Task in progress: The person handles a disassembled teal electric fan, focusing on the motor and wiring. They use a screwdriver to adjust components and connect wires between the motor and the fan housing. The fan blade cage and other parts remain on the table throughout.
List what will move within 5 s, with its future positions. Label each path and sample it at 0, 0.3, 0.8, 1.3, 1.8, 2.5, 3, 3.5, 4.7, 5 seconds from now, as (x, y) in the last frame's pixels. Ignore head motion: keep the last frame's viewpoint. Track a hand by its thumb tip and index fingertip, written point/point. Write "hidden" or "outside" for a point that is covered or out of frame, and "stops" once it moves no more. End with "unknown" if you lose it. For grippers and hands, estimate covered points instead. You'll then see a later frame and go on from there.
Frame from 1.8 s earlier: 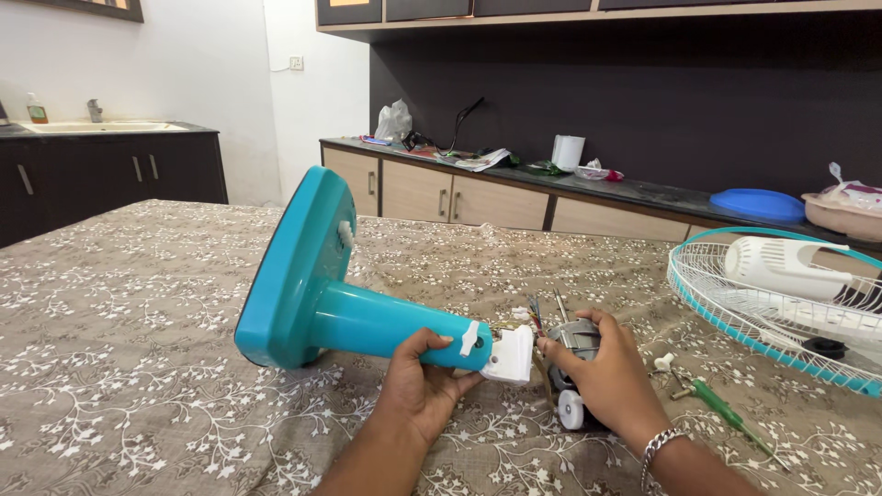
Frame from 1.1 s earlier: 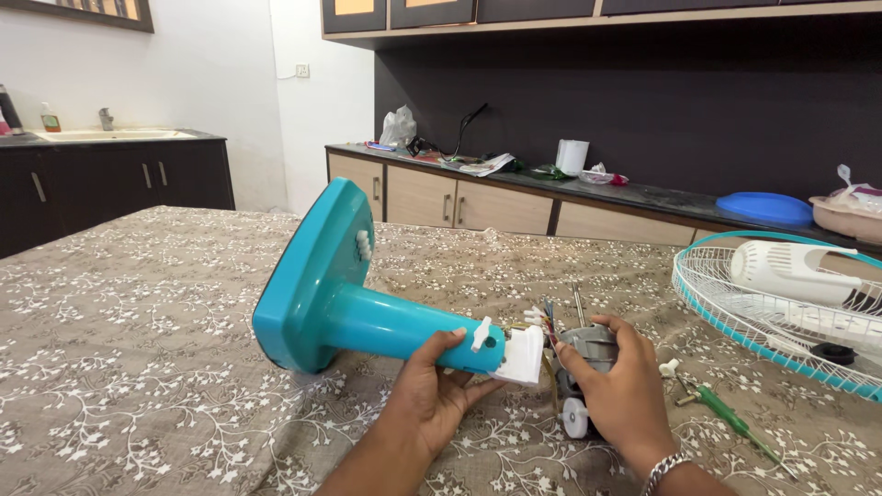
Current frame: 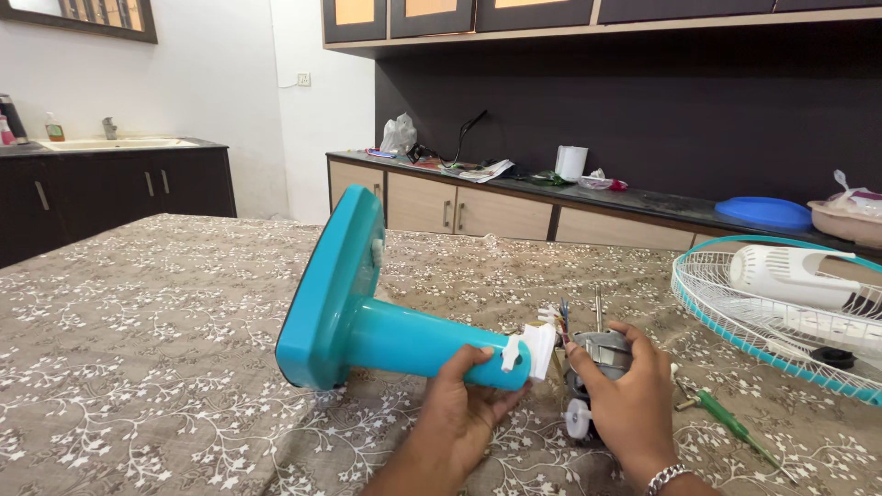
fan motor with wires: (594, 379) (594, 378) (585, 380) (578, 383) (578, 385) (577, 390) stops
metal bolt: (686, 405) (686, 405) (686, 405) (686, 405) (686, 405) (686, 405) (687, 405) (687, 406) (529, 331) (540, 331)
left hand: (485, 350)/(486, 353) (482, 344)/(472, 342) (476, 345)/(478, 348) (476, 348)/(476, 349) (470, 351)/(479, 352) (472, 350)/(484, 353) (469, 350)/(479, 350) (470, 351)/(480, 351) (512, 331)/(497, 352) (530, 316)/(537, 356)
right hand: (570, 352)/(613, 328) (569, 351)/(612, 327) (564, 353)/(605, 326) (580, 346)/(599, 332) (592, 341)/(600, 340) (591, 342)/(606, 345) (627, 327)/(625, 337) (694, 412)/(696, 407) (548, 336)/(534, 322) (555, 338)/(535, 323)

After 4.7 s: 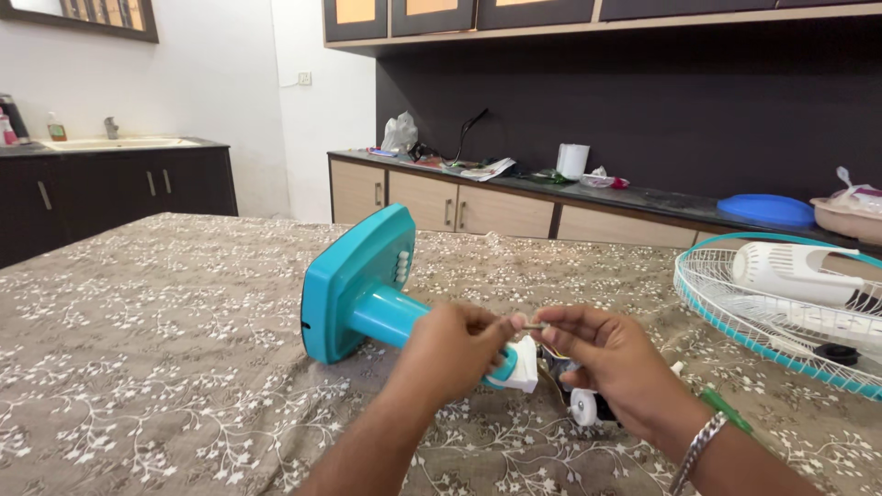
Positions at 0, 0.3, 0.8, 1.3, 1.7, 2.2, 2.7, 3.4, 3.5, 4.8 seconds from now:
metal bolt: (532, 327) (543, 326) (545, 315) (551, 334) (550, 333) (555, 340) (549, 328) (538, 328) (539, 327) (552, 323)
left hand: (515, 326)/(500, 348) (533, 311)/(539, 351) (540, 316)/(535, 337) (537, 335)/(540, 344) (539, 337)/(534, 350) (543, 340)/(544, 345) (556, 341)/(557, 321) (538, 336)/(536, 321) (537, 336)/(536, 321) (547, 331)/(529, 327)
right hand: (551, 332)/(537, 318) (558, 334)/(538, 318) (555, 312)/(554, 323) (617, 305)/(565, 325) (612, 305)/(572, 328) (599, 308)/(576, 359) (569, 320)/(571, 356) (560, 326)/(554, 326) (561, 327)/(554, 323) (561, 336)/(557, 334)

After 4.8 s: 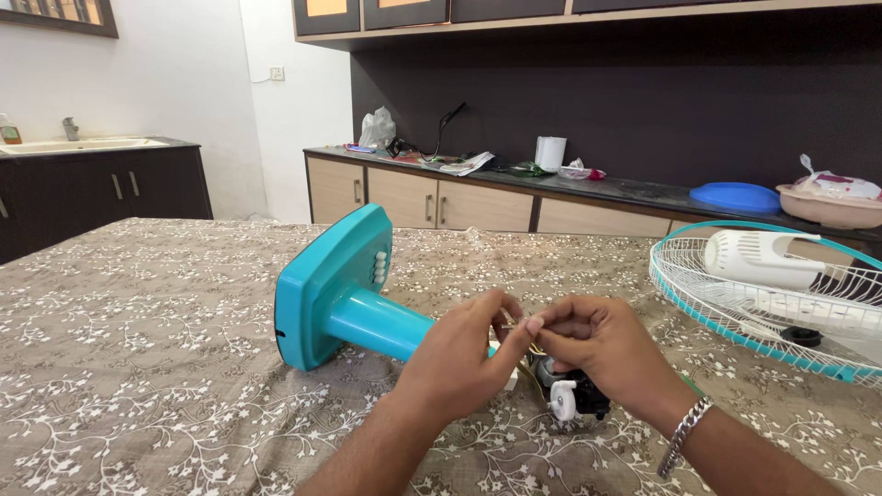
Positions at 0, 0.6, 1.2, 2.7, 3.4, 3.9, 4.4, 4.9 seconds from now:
left hand: (523, 330)/(505, 326) (524, 309)/(515, 323) (509, 307)/(499, 307) (525, 324)/(515, 325) (529, 312)/(517, 322) (525, 304)/(508, 335) (527, 324)/(515, 325) (526, 313)/(513, 322)
right hand: (538, 333)/(534, 331) (535, 327)/(530, 320) (530, 317)/(525, 302) (557, 309)/(544, 321) (541, 324)/(533, 323) stops

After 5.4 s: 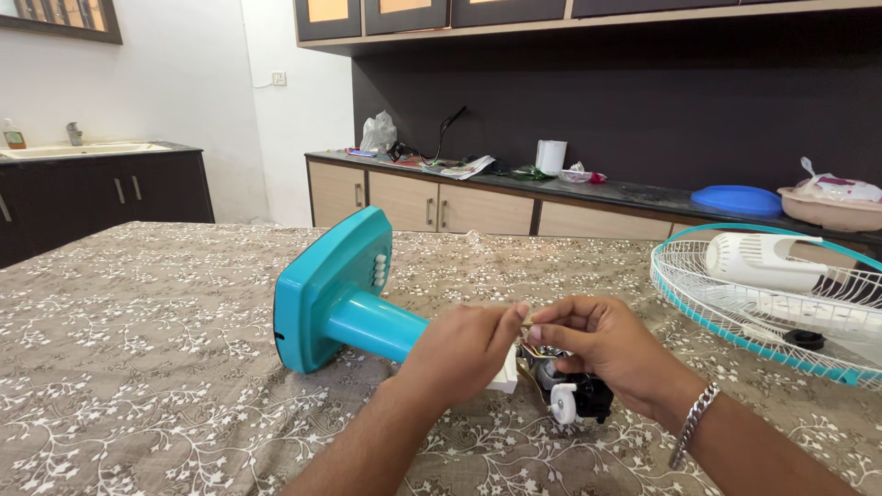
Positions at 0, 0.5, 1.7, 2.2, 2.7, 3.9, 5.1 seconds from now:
metal bolt: (528, 325) (528, 323) (529, 320) (522, 316) (525, 321) (524, 306) hidden
left hand: (529, 310)/(518, 327) (525, 320)/(510, 336) (518, 314)/(508, 322) (521, 323)/(505, 317) (521, 322)/(508, 320) (523, 308)/(507, 315) (407, 318)/(360, 334)
right hand: (543, 326)/(536, 324) (545, 326)/(539, 327) (547, 324)/(539, 323) (545, 324)/(537, 324) (539, 331)/(521, 321) (536, 321)/(529, 304) (637, 315)/(636, 340)

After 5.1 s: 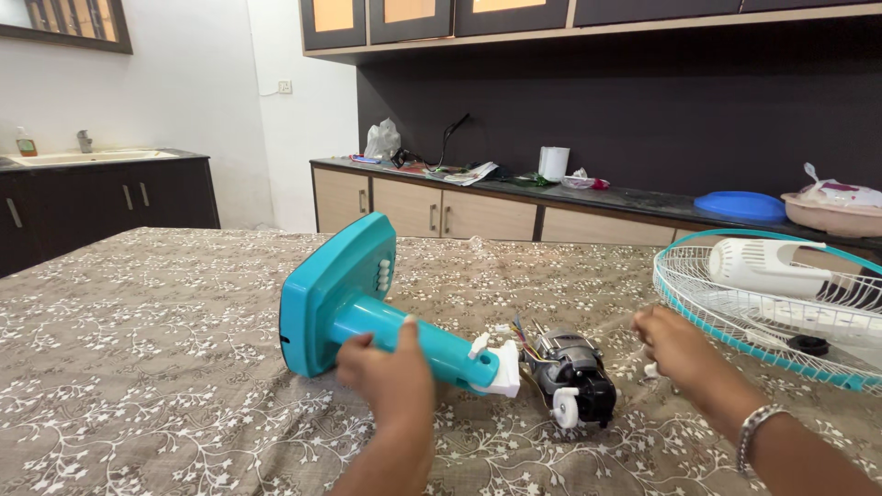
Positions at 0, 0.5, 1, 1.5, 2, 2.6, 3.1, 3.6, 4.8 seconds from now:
metal bolt: hidden (623, 388) (604, 323) (501, 413) (539, 328) (517, 352) (518, 338) (486, 345) (487, 407)
left hand: (410, 322)/(364, 337) (438, 339)/(457, 363) (455, 346)/(458, 355) (453, 346)/(463, 354) (454, 357)/(467, 360) (454, 358)/(464, 366) (477, 391)/(451, 413) (474, 355)/(480, 350) (443, 327)/(464, 357)
right hand: (639, 319)/(637, 344) (626, 390)/(631, 389) (608, 345)/(595, 340) (498, 429)/(480, 418) (555, 329)/(526, 340) (517, 369)/(495, 368) (520, 345)/(523, 342) (487, 358)/(499, 362) (489, 411)/(475, 416)

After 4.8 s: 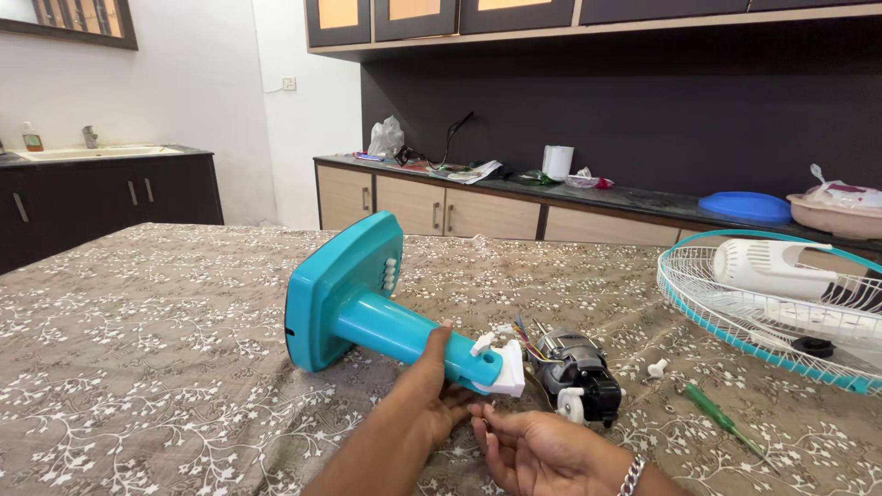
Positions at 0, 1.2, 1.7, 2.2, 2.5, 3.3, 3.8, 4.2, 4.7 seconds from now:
teal fan stand: (362, 306) (359, 302) (360, 305) (365, 289) stops
metal bolt: (489, 405) (502, 397) (486, 409) (482, 413) (481, 383) (487, 376) (490, 370) (495, 371) hidden
left hand: (446, 324)/(466, 355) (457, 335)/(466, 346) (458, 329)/(468, 341) (461, 322)/(467, 335) (466, 317)/(469, 329) (463, 313)/(468, 329) (469, 307)/(467, 323) (471, 310)/(465, 321) (469, 316)/(464, 329)
right hand: (491, 409)/(477, 414) (500, 406)/(516, 387) (492, 419)/(484, 411) (491, 407)/(472, 406) (484, 397)/(473, 393) (484, 384)/(472, 377) (486, 380)/(476, 374) (492, 381)/(485, 373) (485, 375)/(482, 362)

